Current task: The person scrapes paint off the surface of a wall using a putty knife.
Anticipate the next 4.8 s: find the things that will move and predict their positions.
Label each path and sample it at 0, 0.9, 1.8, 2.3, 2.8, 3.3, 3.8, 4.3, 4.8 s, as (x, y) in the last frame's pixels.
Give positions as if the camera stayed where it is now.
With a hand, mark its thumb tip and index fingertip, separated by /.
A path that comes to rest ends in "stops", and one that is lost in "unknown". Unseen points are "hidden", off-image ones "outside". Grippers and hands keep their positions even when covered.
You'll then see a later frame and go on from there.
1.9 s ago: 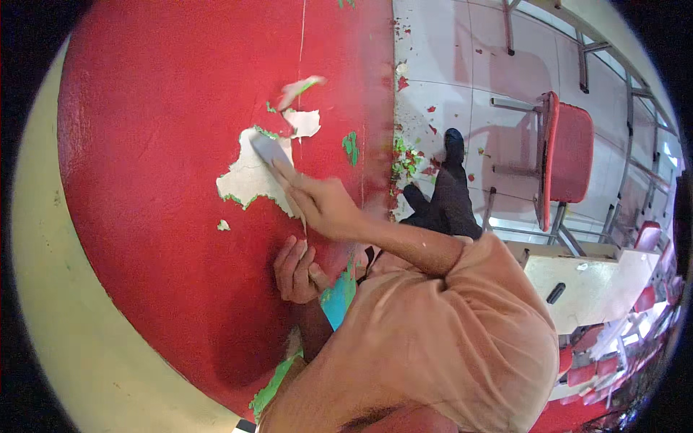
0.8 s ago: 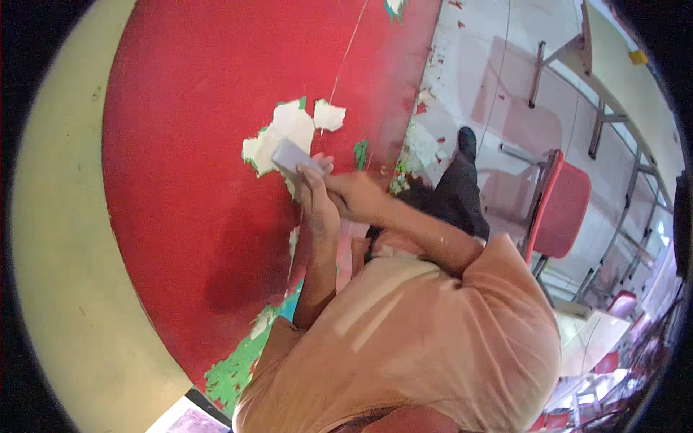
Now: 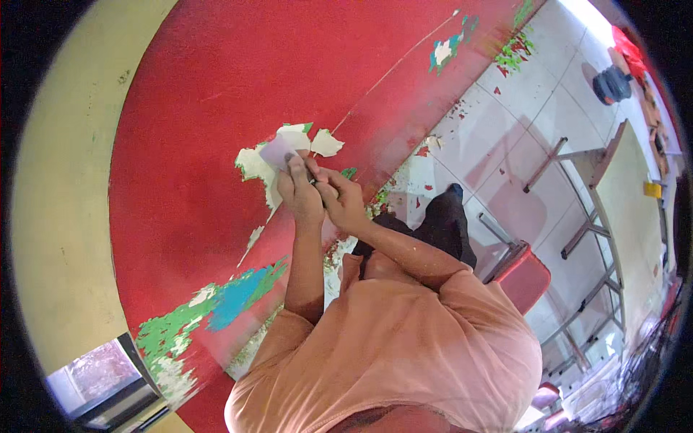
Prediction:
metal putty knife: (290, 160) (291, 169) (304, 165) (312, 169) (304, 166) (285, 163) (315, 158) (294, 140) (298, 160)
left hand: (283, 157)/(306, 155) (289, 156)/(312, 171) (306, 155)/(327, 172) (311, 151)/(329, 168) (311, 157)/(319, 162) (289, 159)/(311, 161) (308, 162)/(344, 164) (283, 153)/(321, 129) (279, 172)/(290, 146)
right hand: (323, 189)/(318, 172) (325, 189)/(323, 182) (331, 178)/(323, 170) (336, 181)/(332, 180) (331, 183)/(328, 165) (335, 181)/(329, 156) (358, 175)/(343, 146) (346, 148)/(315, 131) (323, 164)/(292, 144)

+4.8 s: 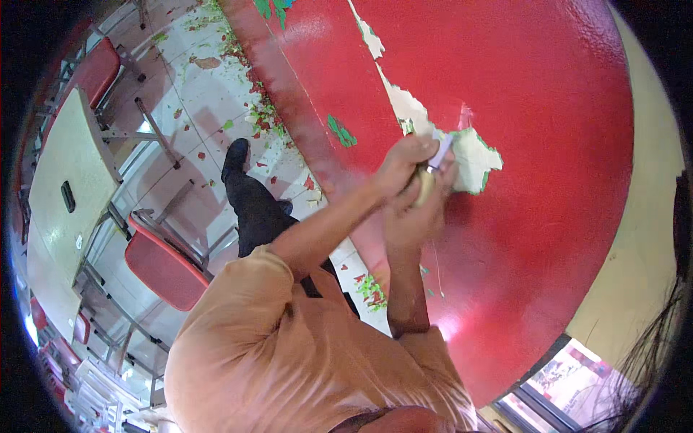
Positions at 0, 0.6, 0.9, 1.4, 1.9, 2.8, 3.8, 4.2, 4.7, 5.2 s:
metal putty knife: (433, 165) (438, 108) (451, 147) (438, 152) (431, 145) (414, 127) (425, 116) (427, 169) (431, 161) (439, 168)
left hand: (432, 134)/(446, 162) (432, 125)/(442, 139) (444, 155)/(444, 173) (436, 160)/(447, 176) (426, 142)/(438, 157) (408, 135)/(418, 152) (422, 120)/(426, 140) (421, 171)/(418, 187) (419, 165)/(415, 175) (428, 174)/(423, 180)
right hand: (420, 191)/(452, 175) (408, 150)/(447, 130) (421, 190)/(453, 178) (425, 198)/(441, 176) (412, 177)/(432, 155) (392, 166)/(418, 146) (400, 150)/(430, 128) (407, 191)/(424, 175) (398, 182)/(425, 169) (404, 186)/(432, 180)

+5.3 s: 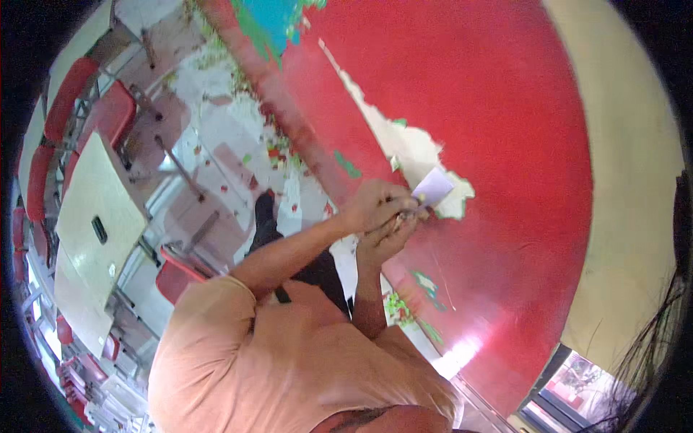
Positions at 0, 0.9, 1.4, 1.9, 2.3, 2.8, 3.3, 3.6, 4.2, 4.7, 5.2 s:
metal putty knife: (423, 197) (409, 191) (417, 181) (416, 193) (411, 190) (406, 161) (477, 283) (500, 306) (452, 306) (449, 300) (459, 289)
small whitish paint flake: hidden hidden hidden hidden hidden (415, 205) (415, 205) (416, 199) (360, 209) hidden hidden
left hand: (414, 203)/(412, 206) (401, 196)/(397, 201) (406, 190)/(402, 193) (407, 198)/(403, 202) (401, 192)/(396, 195) (400, 170)/(395, 173) (397, 131)/(396, 126) (429, 189)/(409, 166) (361, 208)/(358, 202) (405, 185)/(408, 171) (371, 182)/(373, 171)
right hand: (395, 217)/(420, 206) (390, 205)/(407, 195) (391, 200)/(408, 192) (383, 204)/(400, 197) (388, 204)/(393, 193) (381, 189)/(395, 179) (456, 295)/(460, 283) (482, 312)/(494, 293) (459, 308)/(467, 291) (457, 305)/(466, 291) (441, 299)/(464, 281)

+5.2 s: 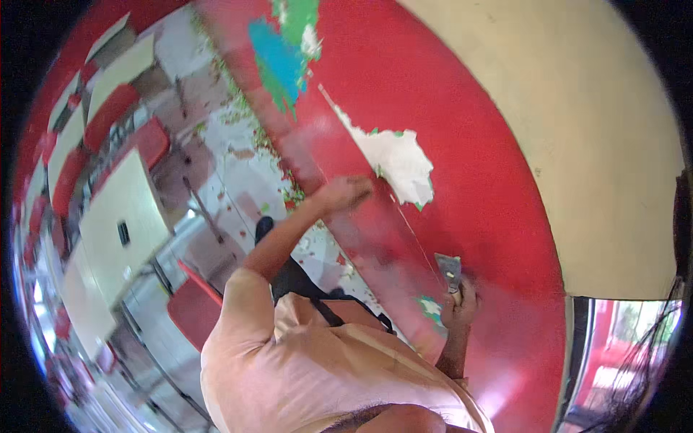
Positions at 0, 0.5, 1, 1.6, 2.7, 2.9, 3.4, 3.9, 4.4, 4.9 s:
metal putty knife: (453, 281) (351, 175) (361, 157) (380, 183) (358, 145) (371, 161) (374, 165) (362, 154) (367, 156) (375, 158)
left hand: (366, 198)/(367, 190) (336, 177)/(343, 174) (321, 84)/(327, 87) (313, 72)/(324, 80) (349, 113)/(359, 126) (362, 149)/(357, 159) (371, 159)/(352, 161) (345, 136)/(342, 148) (313, 149)/(347, 143) (362, 137)/(363, 147)
right hand: (436, 293)/(457, 274) (328, 190)/(355, 182) (329, 145)/(353, 159) (358, 163)/(375, 177) (340, 133)/(359, 149) (342, 140)/(356, 148) (347, 149)/(357, 151) (343, 138)/(360, 148) (355, 144)/(371, 158) (360, 152)/(373, 166)

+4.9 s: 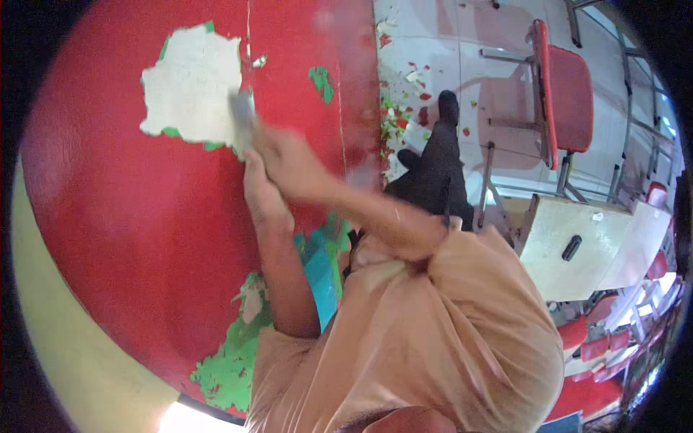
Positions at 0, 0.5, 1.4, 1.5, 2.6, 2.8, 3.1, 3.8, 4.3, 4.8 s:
metal putty knife: (247, 116) (259, 119) (264, 141) (270, 138) (249, 125) (269, 135) (269, 130) (266, 130) (266, 126) (283, 135)
left hand: (245, 151)/(261, 136) (264, 125)/(283, 129) (260, 133)/(292, 130) (262, 133)/(293, 130) (249, 130)/(284, 127) (251, 130)/(284, 126) (259, 129)/(292, 124) (251, 126)/(286, 125) (255, 121)/(294, 118) (269, 132)/(300, 126)
right hand: (259, 132)/(255, 106) (271, 161)/(262, 135) (313, 167)/(282, 140) (315, 167)/(284, 139) (296, 146)/(267, 124) (305, 151)/(276, 133) (309, 149)/(279, 133) (301, 150)/(271, 128) (306, 149)/(282, 134) (310, 155)/(286, 140)

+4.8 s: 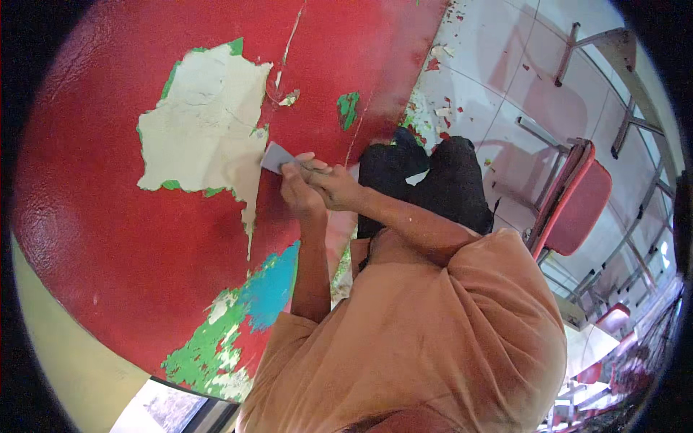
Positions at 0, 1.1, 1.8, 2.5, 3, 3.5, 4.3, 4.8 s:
metal putty knife: (289, 163) (279, 150) (277, 149) (265, 137) (292, 115) (271, 143) (275, 108) (272, 116)
left hand: (276, 162)/(308, 162) (262, 146)/(299, 154) (273, 142)/(305, 150) (225, 326)/(224, 303) (222, 331)/(223, 313) (226, 328)/(229, 309) (229, 281)/(228, 268) (265, 120)/(288, 110)
right hand: (308, 187)/(290, 167) (303, 186)/(286, 159) (303, 187)/(287, 160) (261, 163)/(259, 137) (298, 133)/(296, 114) (269, 123)/(271, 112) (283, 127)/(283, 92) (293, 145)/(281, 107)

